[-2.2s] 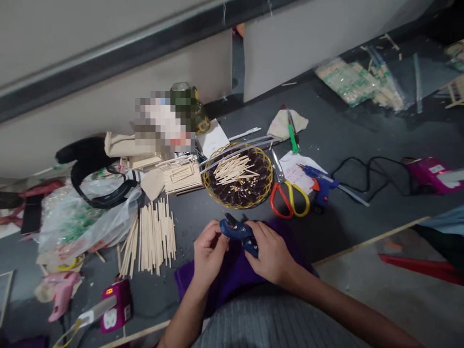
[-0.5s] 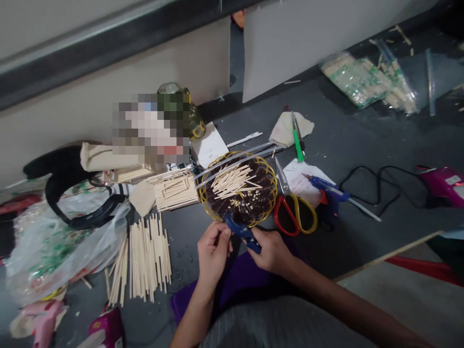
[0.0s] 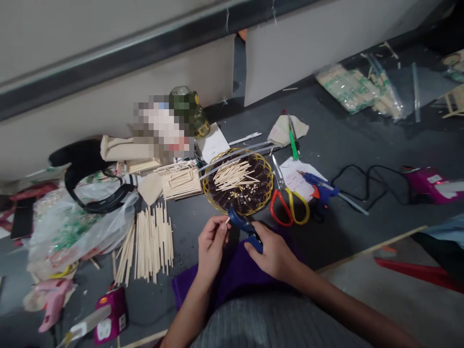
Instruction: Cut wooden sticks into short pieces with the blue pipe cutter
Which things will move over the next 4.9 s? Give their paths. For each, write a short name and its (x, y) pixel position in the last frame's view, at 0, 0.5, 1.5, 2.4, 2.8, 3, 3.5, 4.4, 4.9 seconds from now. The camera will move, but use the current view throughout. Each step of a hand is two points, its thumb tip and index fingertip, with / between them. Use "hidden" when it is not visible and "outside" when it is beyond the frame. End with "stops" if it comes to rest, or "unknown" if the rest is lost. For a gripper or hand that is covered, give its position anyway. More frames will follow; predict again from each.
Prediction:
blue pipe cutter: (245, 227) (243, 243) (243, 236) (242, 222) (243, 221) (242, 231) (242, 248) (244, 235) (241, 225)
left hand: (226, 223)/(228, 221) (233, 247)/(237, 250) (231, 233)/(234, 248) (231, 213)/(237, 222) (237, 218)/(239, 213) (233, 223)/(236, 225) (234, 251)/(239, 257) (235, 233)/(239, 246) (233, 215)/(235, 224)
right hand: (249, 242)/(245, 230) (251, 258)/(245, 239) (249, 247)/(246, 237) (247, 232)/(248, 232) (246, 231)/(247, 231) (249, 243)/(247, 235) (255, 263)/(247, 239) (251, 247)/(248, 235) (247, 237)/(248, 233)

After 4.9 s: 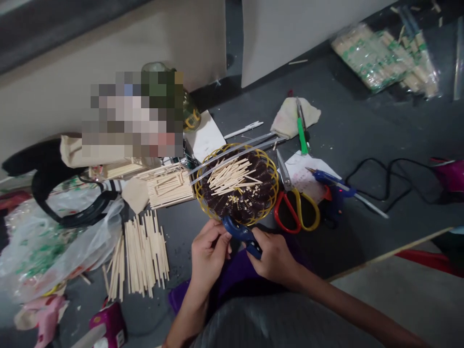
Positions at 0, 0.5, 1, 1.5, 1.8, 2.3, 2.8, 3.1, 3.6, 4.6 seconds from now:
blue pipe cutter: (241, 235) (242, 231) (242, 248) (245, 266) (246, 267) (246, 259) (245, 243) (245, 237) (246, 233) (252, 253)
thin wooden stick: hidden hidden hidden hidden hidden hidden hidden hidden (229, 234) (232, 265)
left hand: (232, 231)/(235, 242) (236, 230)/(239, 230) (228, 255)/(231, 255) (231, 291)/(238, 300) (229, 284)/(237, 303) (230, 267)/(233, 292) (230, 244)/(231, 267) (231, 233)/(231, 256) (232, 229)/(234, 250) (232, 268)/(235, 261)
right hand: (249, 248)/(250, 244) (249, 244)/(250, 241) (256, 265)/(249, 250) (259, 277)/(249, 265) (258, 278)/(248, 267) (255, 270)/(247, 256) (251, 254)/(251, 248) (249, 248)/(252, 249) (250, 243)/(251, 246) (257, 267)/(250, 257)

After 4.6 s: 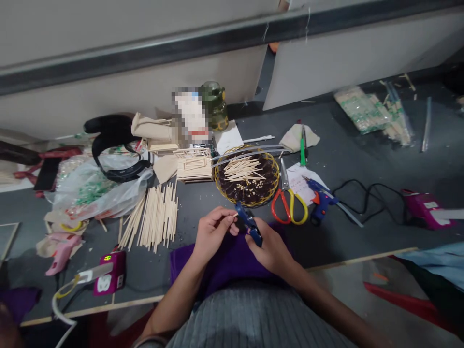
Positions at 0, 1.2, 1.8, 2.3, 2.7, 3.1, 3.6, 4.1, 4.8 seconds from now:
blue pipe cutter: (249, 223) (242, 225) (246, 216) (247, 213) (245, 210) (259, 212) (245, 229) (244, 229) (246, 215)
thin wooden stick: (235, 217) hidden hidden hidden (237, 200) (237, 208) hidden hidden hidden
left hand: (236, 216)/(237, 216) (236, 216)/(235, 232) (242, 203)/(238, 214) (244, 197)/(240, 208) (242, 198)/(241, 205) (240, 207)/(239, 209) (241, 222)/(239, 227) (242, 223)/(239, 232) (241, 204)/(240, 213)
right hand: (250, 234)/(247, 226) (248, 237)/(244, 227) (248, 225)/(249, 225) (248, 221)/(249, 222) (248, 220)/(248, 222) (254, 225)/(252, 221) (250, 243)/(246, 226) (250, 242)/(247, 225) (248, 226)/(249, 224)

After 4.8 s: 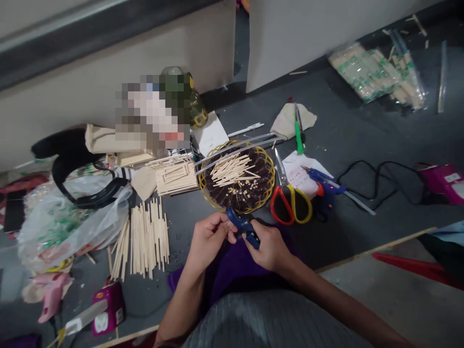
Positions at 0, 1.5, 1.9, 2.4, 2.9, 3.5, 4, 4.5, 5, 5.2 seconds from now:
blue pipe cutter: (243, 225) (249, 229) (246, 242) (245, 249) (246, 244) (245, 237) (245, 235) (243, 228) (244, 225) (244, 222)
left hand: (234, 221)/(235, 230) (229, 225)/(231, 228) (237, 245)/(237, 254) (236, 252)/(241, 266) (237, 248)/(241, 259) (235, 236)/(241, 245) (232, 232)/(239, 235) (229, 222)/(238, 225) (229, 214)/(236, 216) (229, 214)/(235, 216)
right hand: (247, 238)/(248, 236) (252, 247)/(247, 238) (253, 259)/(246, 243) (251, 261)/(247, 244) (251, 258)/(247, 238) (249, 248)/(249, 242) (247, 247)/(247, 240) (245, 237)/(248, 237) (246, 234)/(247, 235) (245, 232)/(247, 234)

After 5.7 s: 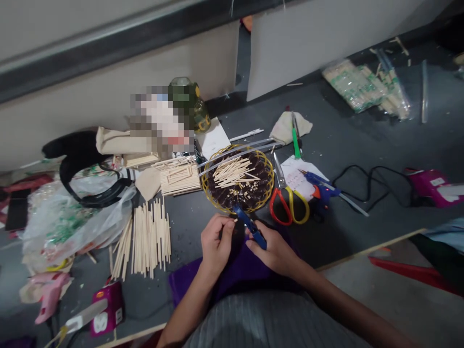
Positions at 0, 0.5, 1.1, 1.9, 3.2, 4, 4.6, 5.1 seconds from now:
blue pipe cutter: (249, 224) (270, 219) (268, 224) (251, 263) (245, 273) (254, 248) (255, 235) (259, 244)
thin wooden stick: (234, 220) (249, 243) (248, 256) (233, 250) hidden hidden hidden hidden
left hand: (231, 221)/(235, 228) (248, 245)/(250, 245) (252, 262)/(251, 251) (237, 255)/(238, 241) (233, 280)/(240, 273) (247, 250)/(249, 243) (248, 240)/(250, 232) (248, 254)/(253, 243)
right hand: (249, 240)/(248, 236) (253, 243)/(255, 236) (249, 251)/(252, 240) (250, 301)/(242, 288) (249, 284)/(246, 279) (247, 270)/(246, 266) (247, 250)/(254, 254) (247, 260)/(255, 261)

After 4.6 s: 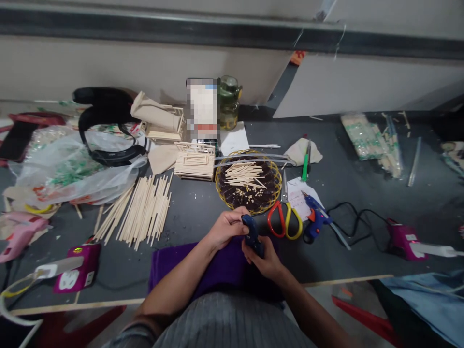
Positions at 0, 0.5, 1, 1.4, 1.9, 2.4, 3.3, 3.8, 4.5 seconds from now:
blue pipe cutter: (252, 234) (252, 244) (250, 239) (240, 229) (282, 230) (273, 239) (269, 243) (270, 242) (271, 239)
left hand: (251, 233)/(252, 228) (249, 245)/(253, 239) (245, 237)/(246, 232) (230, 203)/(233, 208) (208, 187)/(237, 182) (236, 172)/(263, 179) (245, 183)/(243, 185) (251, 189)/(257, 192) (248, 183)/(249, 185)
right hand: (242, 245)/(244, 252) (239, 255)/(244, 259) (236, 250)/(240, 254) (234, 249)/(229, 252) (264, 239)/(256, 227) (251, 244)/(250, 236) (251, 246)/(248, 238) (254, 247)/(251, 238) (258, 246)/(252, 236)

